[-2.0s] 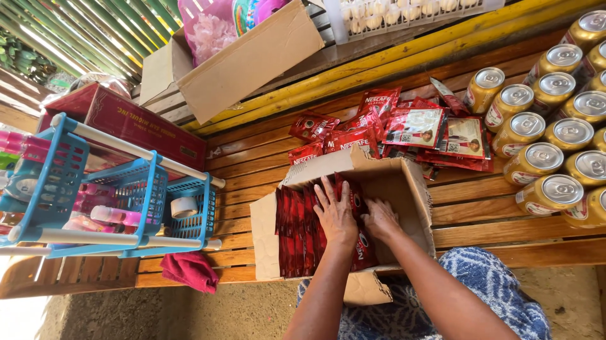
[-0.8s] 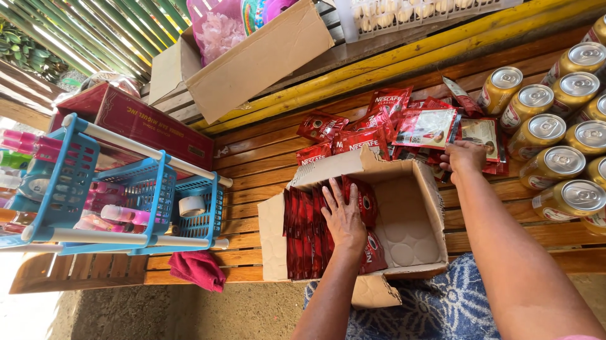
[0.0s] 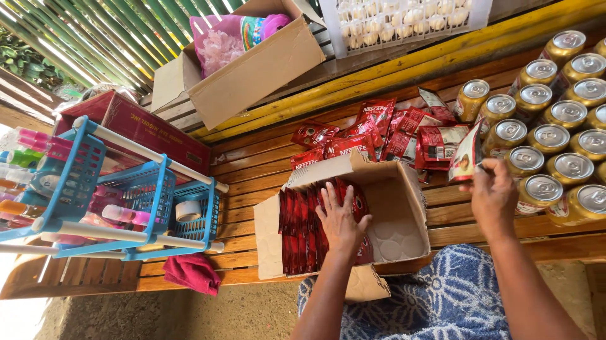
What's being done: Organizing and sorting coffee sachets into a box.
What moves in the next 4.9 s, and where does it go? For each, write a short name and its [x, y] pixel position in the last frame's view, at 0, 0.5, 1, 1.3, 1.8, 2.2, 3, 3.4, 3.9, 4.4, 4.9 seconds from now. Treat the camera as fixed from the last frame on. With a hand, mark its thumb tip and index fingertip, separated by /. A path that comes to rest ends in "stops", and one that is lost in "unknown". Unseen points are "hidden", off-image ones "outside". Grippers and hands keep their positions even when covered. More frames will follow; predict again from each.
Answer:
red Nescafe coffee sachet: [465, 156] [377, 252] [374, 272] [378, 252] [369, 223] [371, 226] [395, 216] [371, 222] [368, 240] [366, 249] [370, 244]
left hand: [369, 220]/[349, 186] [352, 244]/[357, 234] [355, 268]/[358, 264] [384, 275]/[378, 262] [363, 254]/[364, 252] [361, 242]/[359, 245] [374, 233]/[376, 208] [360, 237]/[360, 210] [356, 234]/[353, 224] [353, 238]/[348, 211] [353, 241]/[345, 211]
right hand: [477, 168]/[478, 165] [379, 300]/[376, 284] [400, 238]/[392, 244] [403, 216]/[396, 220] [401, 192]/[400, 198] [390, 209]/[385, 216] [402, 213]/[395, 218] [391, 223]/[386, 227] [378, 227]/[388, 226] [365, 235]/[372, 227] [362, 214]/[375, 200]

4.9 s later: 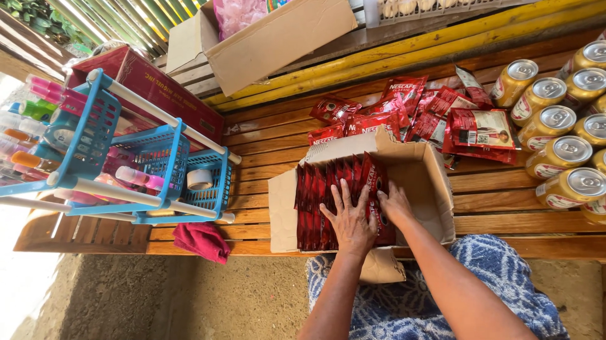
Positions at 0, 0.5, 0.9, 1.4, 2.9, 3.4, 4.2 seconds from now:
left hand: [371, 217]/[366, 186] [375, 219]/[369, 187] [328, 194]/[312, 177] [294, 194]/[294, 189] [372, 215]/[361, 192] [375, 216]/[371, 196] [379, 223]/[373, 194]
right hand: [379, 192]/[392, 180] [374, 197]/[379, 181] [373, 197]/[378, 182] [373, 197]/[372, 174] [378, 194]/[377, 174] stops

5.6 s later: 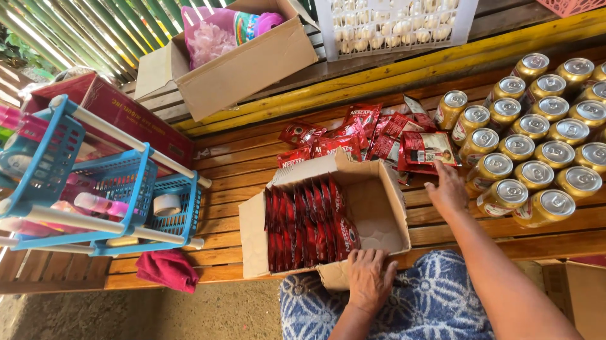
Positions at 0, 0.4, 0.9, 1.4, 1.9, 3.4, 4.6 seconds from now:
red Nescafe coffee sachet: [428, 149] [425, 142] [426, 159] [432, 196] [443, 184] [405, 254] [392, 267]
left hand: [396, 264]/[387, 253] [389, 259]/[387, 251] [389, 262]/[386, 254] [382, 270]/[383, 266] [378, 272]/[381, 270] [374, 246]/[370, 232] [386, 270]/[385, 272]
right hand: [426, 183]/[437, 158] [421, 166]/[403, 141] [419, 180]/[400, 162] [425, 210]/[402, 196] [441, 189]/[437, 175] [436, 258]/[432, 251] [392, 255]/[390, 254]

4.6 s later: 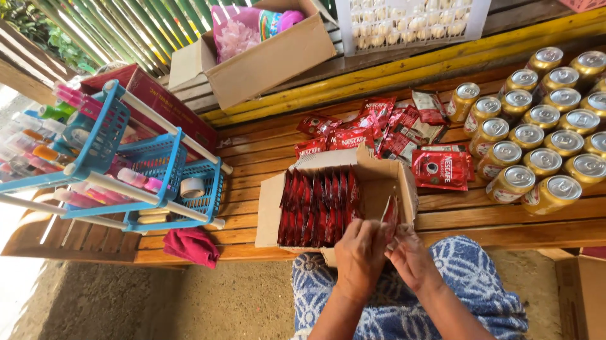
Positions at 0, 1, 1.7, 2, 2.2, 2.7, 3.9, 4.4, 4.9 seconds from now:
red Nescafe coffee sachet: [390, 217] [351, 249] [366, 165] [367, 181] [372, 193] [364, 192] [359, 193] stops
left hand: [387, 227]/[386, 228] [339, 246]/[336, 250] [362, 171]/[358, 168] [361, 179]/[357, 177] [366, 188]/[364, 186] [365, 194]/[357, 188] [346, 185]/[352, 174] [356, 197]/[357, 177] [358, 202]/[358, 179]
right hand: [398, 230]/[396, 229] [372, 237]/[363, 238] [392, 152]/[386, 153] [386, 172]/[380, 174] [386, 189]/[385, 186] [373, 197]/[381, 187] [362, 207]/[367, 193] [363, 209]/[368, 190] [366, 209]/[374, 188]

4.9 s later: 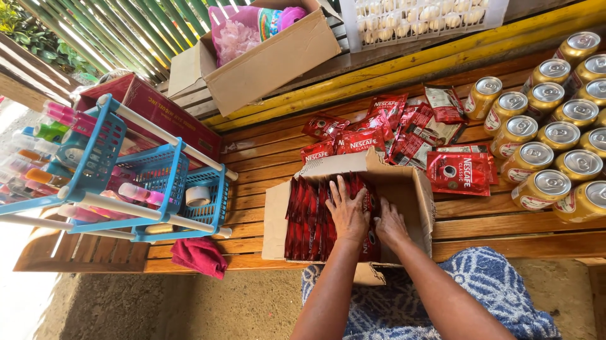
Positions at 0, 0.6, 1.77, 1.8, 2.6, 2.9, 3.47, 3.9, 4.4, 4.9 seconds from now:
left hand: [367, 215]/[366, 190] [370, 216]/[366, 189] [369, 208]/[364, 181] [370, 209]/[363, 181] [313, 193]/[307, 194] [311, 180]/[306, 180] [285, 182]/[283, 184] [286, 187]/[282, 185] [319, 231]/[309, 216] [376, 219]/[371, 198]
right hand: [376, 219]/[384, 195] [378, 216]/[392, 201] [381, 225]/[378, 205] [381, 225]/[378, 205] [380, 225]/[378, 205] [380, 224]/[378, 203] [379, 229]/[375, 207] [383, 226]/[377, 205] [381, 224]/[383, 204] [424, 197]/[418, 188]

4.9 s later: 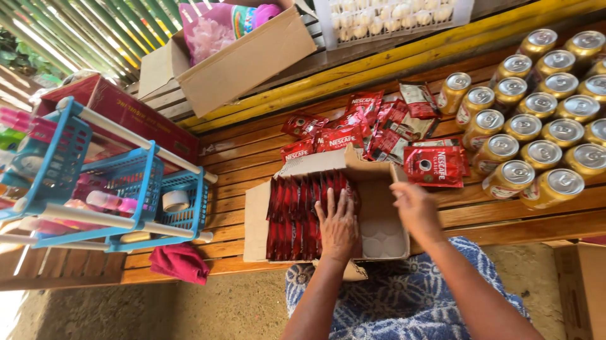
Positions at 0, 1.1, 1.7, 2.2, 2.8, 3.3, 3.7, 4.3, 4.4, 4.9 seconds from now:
red Nescafe coffee sachet: [433, 165] [451, 165] [418, 217] [394, 249] [382, 256] [383, 258] [401, 250] [397, 257] [392, 252] [393, 259]
left hand: [354, 217]/[349, 197] [358, 207]/[355, 189] [403, 244]/[410, 237] [374, 267]/[380, 260] [376, 266]/[376, 260] [375, 272]/[377, 265] [348, 252]/[345, 236] [377, 237]/[377, 237] [368, 232]/[368, 233] [379, 243]/[380, 237]
right hand: [399, 193]/[393, 185] [481, 165]/[485, 162] [469, 215]/[472, 211] [429, 247]/[421, 242] [412, 259]/[411, 260] [416, 250]/[414, 253] [434, 241]/[426, 242] [423, 252]/[422, 227] [410, 270]/[400, 258] [410, 265]/[399, 255]

